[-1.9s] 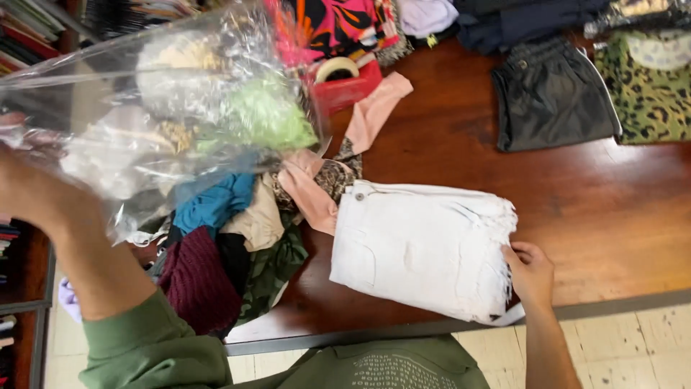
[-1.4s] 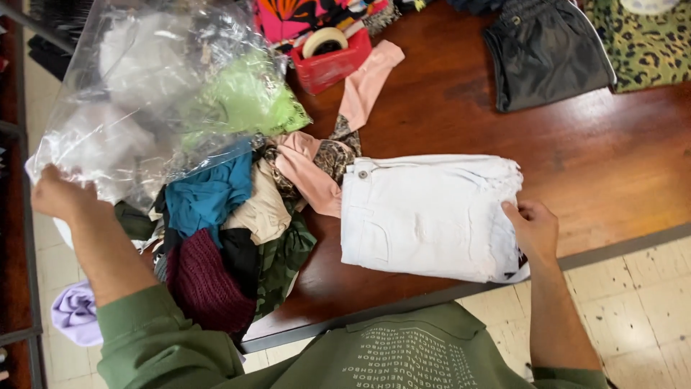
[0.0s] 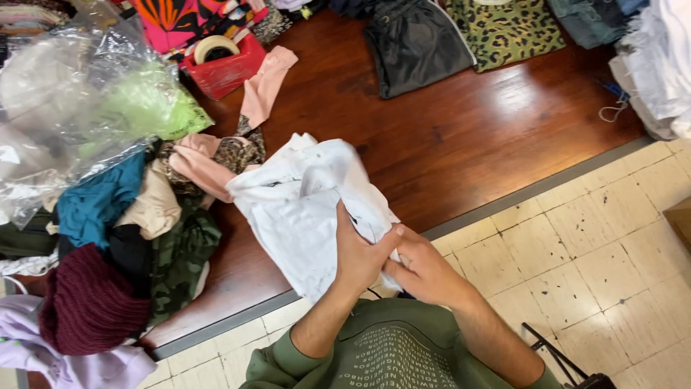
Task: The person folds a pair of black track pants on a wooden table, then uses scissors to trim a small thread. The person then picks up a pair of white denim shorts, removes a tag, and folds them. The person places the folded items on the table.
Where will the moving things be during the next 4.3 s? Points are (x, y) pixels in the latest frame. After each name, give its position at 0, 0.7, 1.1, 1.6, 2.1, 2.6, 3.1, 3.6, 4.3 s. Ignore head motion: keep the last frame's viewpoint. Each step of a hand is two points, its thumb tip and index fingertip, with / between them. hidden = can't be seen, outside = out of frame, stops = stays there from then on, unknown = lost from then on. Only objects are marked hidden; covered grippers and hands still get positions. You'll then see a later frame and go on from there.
white denim shorts with black tag: (335, 205) (459, 205) (454, 160) (469, 144) (475, 148) (470, 150) (470, 153) (472, 148) (476, 148)
left hand: (395, 237)/(359, 197) (380, 187)/(374, 170) (387, 168)/(371, 141) (431, 162)/(409, 140) (432, 167)/(413, 147) (433, 167)/(415, 148) stops
right hand: (379, 261)/(377, 259) (553, 152)/(554, 147) (507, 112)/(516, 86) (501, 115)/(504, 86) (518, 82)/(519, 64) (496, 88)/(506, 80) (484, 97)/(491, 71) (520, 108)/(516, 112) (466, 113)/(450, 97)

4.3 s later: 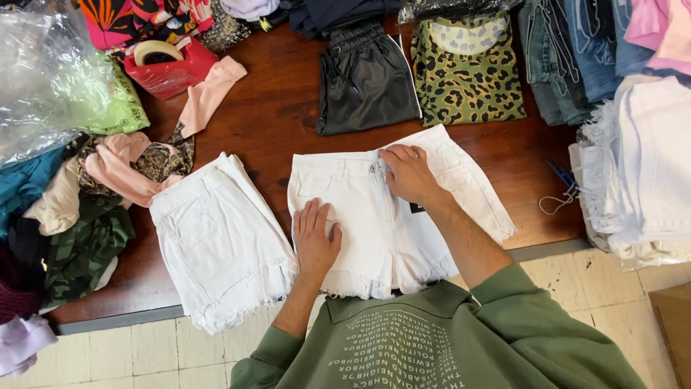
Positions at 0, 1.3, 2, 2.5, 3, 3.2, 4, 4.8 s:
white denim shorts with black tag: (391, 214) (399, 194) (403, 194) (401, 194) (399, 198) stops
left hand: (337, 224)/(328, 205) (396, 204)/(396, 207) (402, 211)/(400, 211) (405, 219)/(404, 211) (398, 222)/(403, 223) (401, 224)/(402, 224) (394, 200)/(395, 214) (392, 205)/(393, 186)
right hand: (393, 175)/(381, 154) (403, 208)/(404, 211) (413, 204)/(410, 204) (411, 211)/(411, 208) (408, 220)/(409, 213) (407, 222)/(408, 212) (407, 210)/(405, 188) (397, 229)/(393, 219)

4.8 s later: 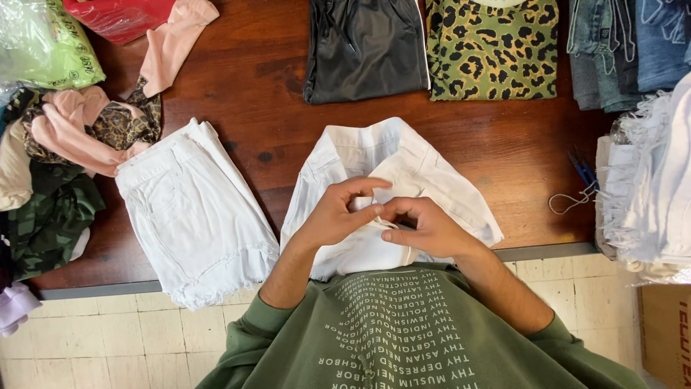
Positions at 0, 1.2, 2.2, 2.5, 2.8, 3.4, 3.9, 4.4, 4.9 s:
blue thread snips with string loop: (584, 171) (584, 171) (554, 177) (547, 178) (531, 183) (403, 237) (403, 239) (415, 231) (423, 242)
left hand: (379, 205)/(383, 184) (389, 222)/(394, 226) (383, 221)/(395, 226) (377, 212)/(388, 220) (378, 214)/(383, 228) (385, 213)/(394, 221) (387, 215)/(395, 224) (387, 222)/(394, 231) (393, 234)/(397, 244)
right hand: (383, 232)/(380, 218) (397, 223)/(406, 219) (543, 180)/(562, 158) (547, 193)/(552, 170) (531, 188)/(534, 174) (401, 235)/(396, 224) (400, 234)/(394, 227) (411, 233)/(405, 222) (407, 244)/(407, 231)

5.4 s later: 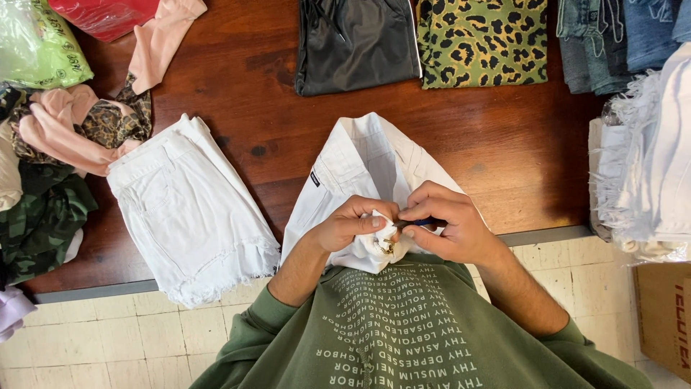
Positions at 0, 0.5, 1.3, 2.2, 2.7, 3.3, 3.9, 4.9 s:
white denim shorts with black tag: (373, 189) (372, 189) (368, 191) (361, 184) (359, 174) (367, 195) stops
blue thread snips with string loop: (419, 223) (425, 219) (419, 215) (426, 188) (487, 155) (428, 249) (449, 267) (460, 286)
left hand: (389, 221)/(393, 234) (396, 216)/(399, 229) (406, 260)/(414, 244) (299, 192)/(284, 166) (292, 176)/(277, 150) (370, 305)/(360, 301) (381, 344)/(379, 330) (426, 273)/(437, 279)
right hand: (404, 229)/(402, 217) (410, 222)/(410, 215) (413, 224)/(398, 208) (416, 186)/(419, 168) (475, 151)/(484, 142) (414, 251)/(426, 242) (426, 262)/(436, 261) (464, 287)/(460, 294)

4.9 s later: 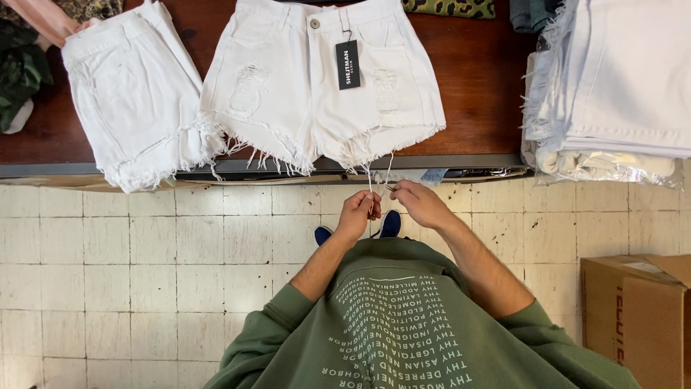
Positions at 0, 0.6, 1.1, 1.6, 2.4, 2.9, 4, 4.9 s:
white denim shorts with black tag: (322, 84) (322, 84) (322, 84) (322, 84) (322, 84) (322, 84) (328, 103) (323, 102)
blue thread snips with string loop: (395, 189) (391, 191) (388, 194) (413, 185) (396, 193) (396, 186) (376, 141) (331, 169)
left hand: (370, 193)/(380, 199) (371, 200)/(381, 207) (376, 207)/(385, 215) (400, 179)/(398, 177) (393, 201)/(396, 207) (378, 214)/(374, 226) (306, 163)/(291, 162) (281, 179)/(284, 173)
right hand: (397, 188)/(394, 199) (390, 190)/(393, 201) (391, 195)/(396, 206) (412, 185)/(410, 193) (395, 191)/(403, 203) (394, 187)/(396, 198) (372, 139)/(375, 120) (328, 158)/(320, 167)

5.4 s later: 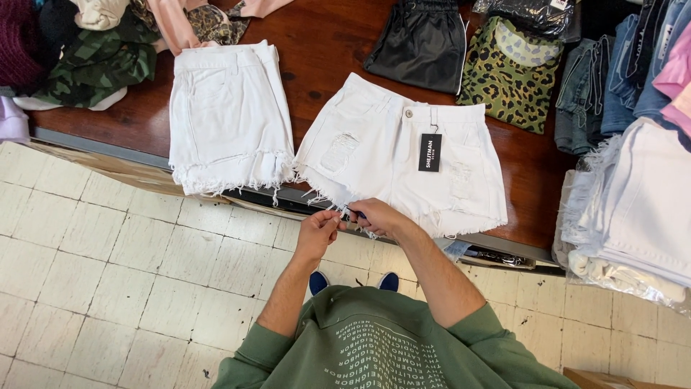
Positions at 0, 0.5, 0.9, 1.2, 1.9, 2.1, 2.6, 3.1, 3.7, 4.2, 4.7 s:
white denim shorts with black tag: (402, 162) (400, 161) (413, 164) (416, 166) (412, 165) (409, 166) (398, 162) (402, 155) (414, 143) (411, 167) (405, 169)
stack of folded white denim shorts: (231, 119) (231, 119) (231, 119) (219, 112) (210, 114) stops
blue thread snips with string loop: (354, 215) (400, 203) (433, 195) (435, 199) (465, 224) (510, 209) (526, 151) (527, 161) stops
left hand: (337, 219)/(342, 215) (327, 241)/(326, 243) (269, 200)/(252, 182) (241, 187)/(213, 162) (310, 185)/(316, 174) (297, 177)/(300, 175) (300, 142)/(302, 144) (387, 114)/(374, 105) (355, 85)/(336, 84) (337, 126)/(334, 89) (330, 105)/(330, 108)
right hand: (348, 205)/(352, 220) (369, 200)/(368, 207) (421, 194)/(427, 184) (426, 196)/(432, 186) (458, 211)/(460, 203) (504, 194)/(508, 190) (511, 147)/(535, 139) (442, 126)/(446, 121) (469, 116)/(484, 122) (476, 159)/(498, 136) (511, 158)/(506, 154)

